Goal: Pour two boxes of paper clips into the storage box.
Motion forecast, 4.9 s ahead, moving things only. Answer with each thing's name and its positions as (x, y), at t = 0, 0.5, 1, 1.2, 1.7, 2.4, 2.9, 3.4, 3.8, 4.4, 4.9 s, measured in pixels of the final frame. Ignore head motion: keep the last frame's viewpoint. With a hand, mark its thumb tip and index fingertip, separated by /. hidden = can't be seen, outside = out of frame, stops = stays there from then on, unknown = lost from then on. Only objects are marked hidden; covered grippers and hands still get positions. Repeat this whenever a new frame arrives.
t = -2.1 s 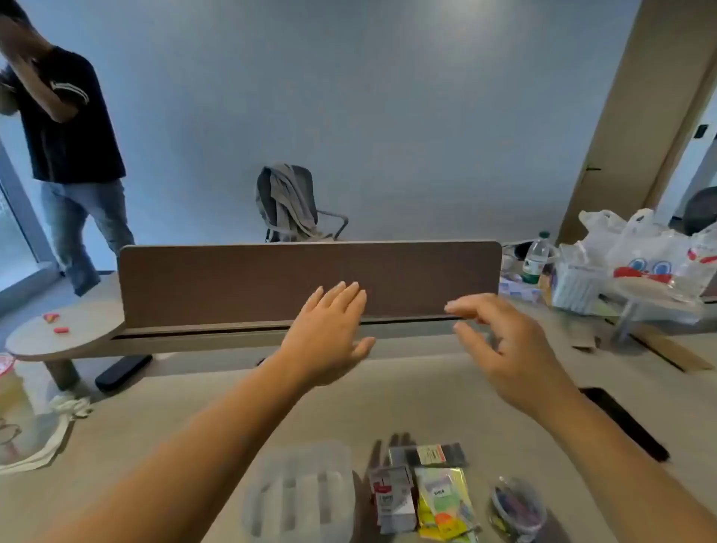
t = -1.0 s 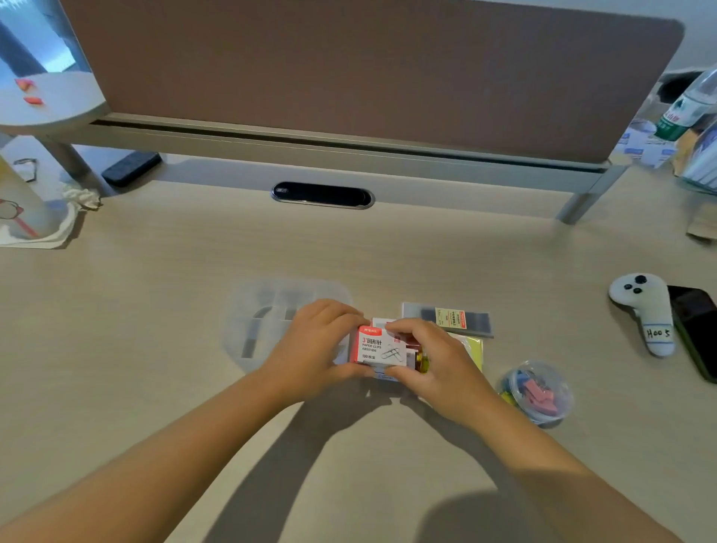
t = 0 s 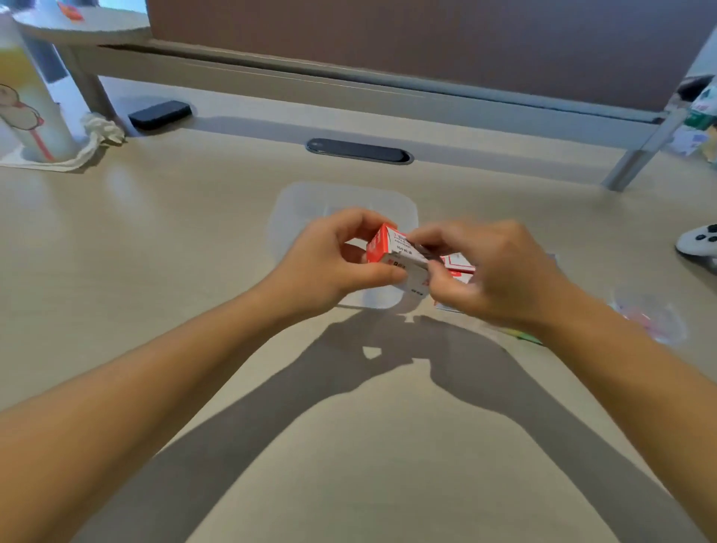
red and white paper clip box: (399, 257) (366, 381) (276, 274) (263, 225) (272, 184) (285, 189) (286, 187) (290, 195) (288, 199) stops
left hand: (406, 274)/(406, 232) (363, 350)/(370, 310) (289, 245)/(268, 209) (273, 216)/(277, 180) (283, 176)/(285, 140) (297, 204)/(309, 164) (292, 198)/(304, 160) (292, 209)/(299, 177) (288, 211)/(291, 184) (287, 213)/(288, 186) (282, 213)/(285, 187)
right hand: (422, 262)/(397, 245) (376, 329)/(351, 303) (318, 178)/(321, 188) (306, 131)/(313, 131) (272, 150)/(287, 138) (309, 185)/(306, 168) (310, 194)/(306, 169) (306, 205)/(305, 178) (306, 210)/(301, 182) (310, 218)/(302, 186) (308, 225)/(298, 185)

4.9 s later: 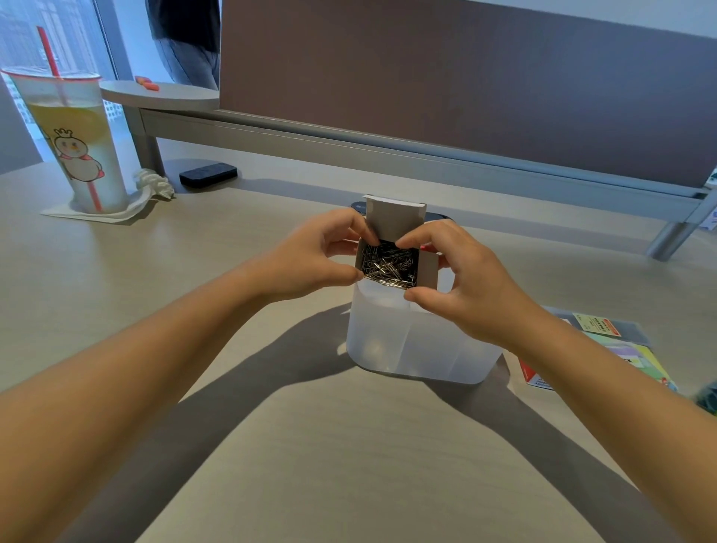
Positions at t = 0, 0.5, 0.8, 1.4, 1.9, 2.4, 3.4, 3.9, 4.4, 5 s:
left hand: (365, 273)/(379, 245) (366, 270)/(378, 242) (364, 272)/(377, 241) (364, 268)/(380, 242) (357, 270)/(378, 245) (363, 267)/(382, 242) (364, 265)/(383, 243) (368, 269)/(388, 243) (361, 260)/(381, 243) (367, 262)/(388, 232)
right hand: (396, 286)/(387, 244) (394, 288)/(385, 242) (390, 292)/(381, 238) (398, 292)/(384, 239) (402, 287)/(390, 235) (403, 291)/(388, 238) (404, 289)/(391, 238) (411, 289)/(394, 241) (408, 293)/(394, 245) (410, 288)/(395, 238)

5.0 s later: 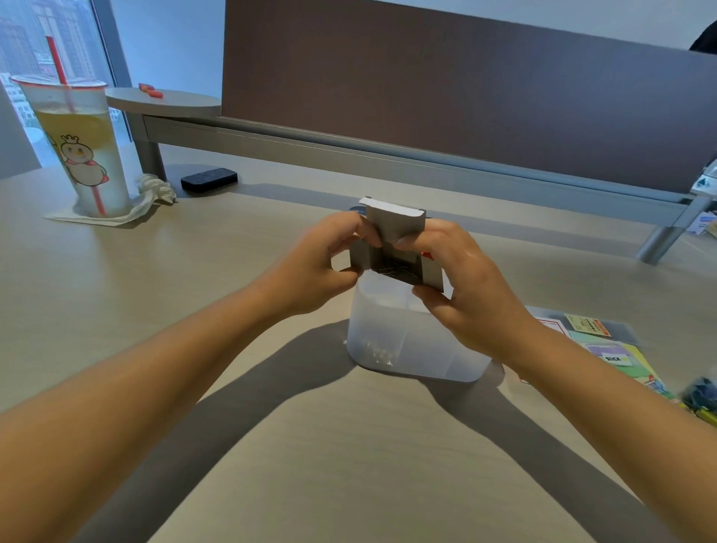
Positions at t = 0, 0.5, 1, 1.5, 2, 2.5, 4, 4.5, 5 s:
red and white paper clip box: (395, 259) (392, 258) (398, 259) (390, 253) (241, 322) (241, 276) (202, 275) stops
red and white paper clip box: (534, 376) (534, 376) (534, 376) (534, 376) (534, 376) (534, 376) (544, 414) (530, 428) (524, 434)
left hand: (367, 264)/(387, 235) (358, 264)/(375, 242) (361, 266)/(374, 233) (376, 273)/(378, 227) (243, 375)/(211, 315) (232, 312)/(200, 255) (521, 429)/(501, 364) (516, 423)/(522, 392) (516, 433)/(528, 398)
right hand: (408, 289)/(393, 241) (399, 291)/(389, 234) (399, 292)/(384, 237) (386, 268)/(404, 209) (316, 470)/(303, 408) (309, 473)/(294, 400) (533, 422)/(537, 365) (543, 412)/(525, 389) (525, 432)/(507, 390)

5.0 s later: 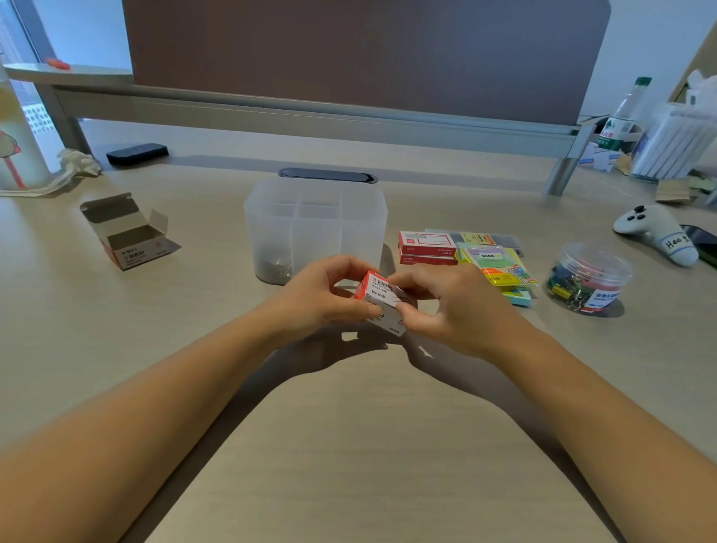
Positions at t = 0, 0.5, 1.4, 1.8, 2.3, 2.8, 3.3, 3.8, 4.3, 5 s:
red and white paper clip box: (384, 302) (388, 299) (308, 204) (271, 170) (274, 170) (271, 176) (270, 178) (270, 183) stops
left hand: (382, 305)/(387, 274) (377, 306)/(382, 266) (298, 207)/(301, 158) (267, 179)/(271, 142) (269, 181)/(261, 142) (265, 195)/(256, 156) (263, 196)/(261, 161) (262, 200)/(260, 168) stops
right hand: (384, 300)/(373, 273) (405, 263)/(393, 258) (304, 175)/(312, 169) (287, 155)/(282, 143) (284, 166)/(286, 147) (277, 177)/(281, 155) (276, 184)/(278, 158) (279, 198)/(277, 165) (281, 204)/(275, 170) (283, 204)/(275, 169)

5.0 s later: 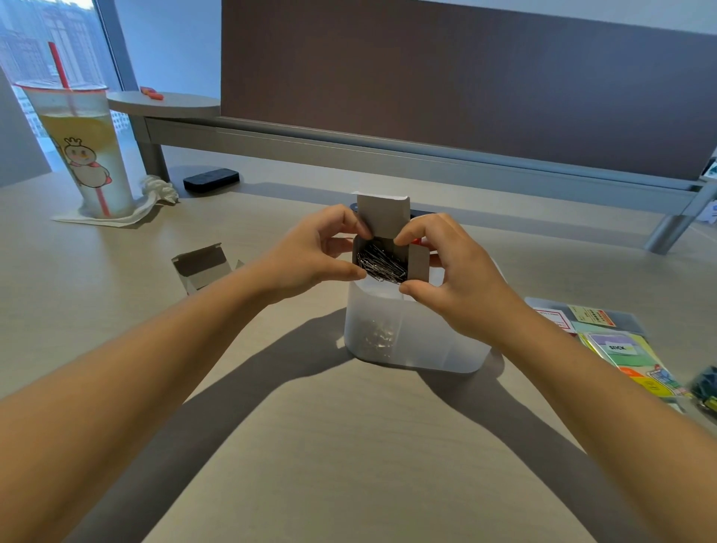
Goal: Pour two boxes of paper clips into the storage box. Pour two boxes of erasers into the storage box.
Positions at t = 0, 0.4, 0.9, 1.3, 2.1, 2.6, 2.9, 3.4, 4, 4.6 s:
red and white paper clip box: (382, 259) (386, 258) (382, 257) (380, 254) (391, 240) (270, 342) (240, 330) (238, 300) (232, 305) (232, 305)
flat red and white staple box sleeve: (553, 319) (553, 319) (553, 319) (553, 319) (553, 319) (553, 319) (553, 319) (553, 319) (553, 319) (534, 321)
left hand: (367, 268)/(372, 237) (368, 257)/(376, 239) (360, 263)/(368, 239) (360, 260)/(370, 238) (382, 254)/(384, 197) (270, 351)/(238, 285) (239, 346)/(206, 293) (236, 306)/(205, 266) (537, 436)/(516, 395) (526, 431)/(507, 380)
right hand: (392, 278)/(388, 239) (402, 278)/(388, 241) (402, 278)/(381, 244) (402, 275)/(381, 240) (403, 243)/(417, 186) (326, 402)/(318, 344) (311, 434)/(298, 376) (320, 429)/(307, 379) (574, 408)/(558, 372) (534, 338)/(541, 293)

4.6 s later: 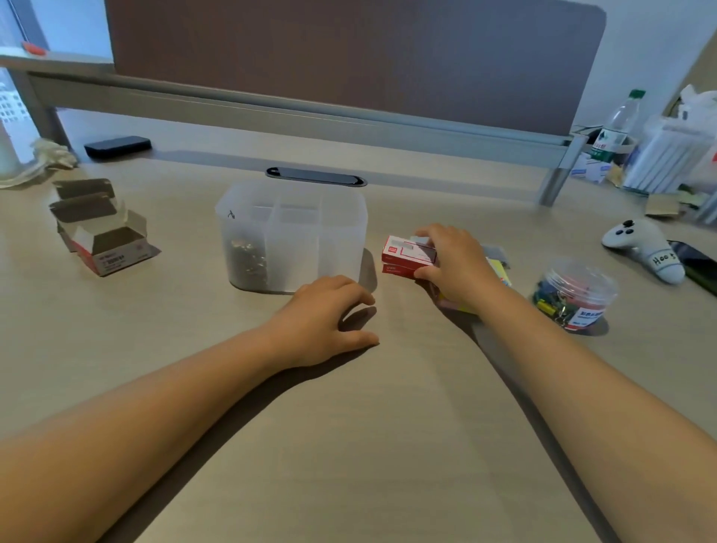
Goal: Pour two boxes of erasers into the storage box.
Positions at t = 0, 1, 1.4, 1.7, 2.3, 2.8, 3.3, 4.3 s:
flat red and white staple box sleeve: (409, 252) (340, 289) (336, 294) (334, 315) (314, 316) (313, 322) stops
small cardboard tray of staples: hidden hidden hidden hidden (258, 312) (226, 308) (240, 248) (286, 199)
left hand: (382, 334)/(376, 299) (335, 306)/(333, 270) (318, 308)/(324, 265) (316, 321)/(325, 269) (270, 324)/(282, 281) (212, 314)/(224, 274) (236, 258)/(249, 216) (282, 192)/(279, 162)
right hand: (408, 265)/(415, 227) (353, 296)/(370, 280) (354, 302)/(372, 282) (322, 332)/(327, 280) (305, 329)/(305, 280) (298, 335)/(299, 285) (248, 235)/(261, 225) (298, 221)/(290, 187)

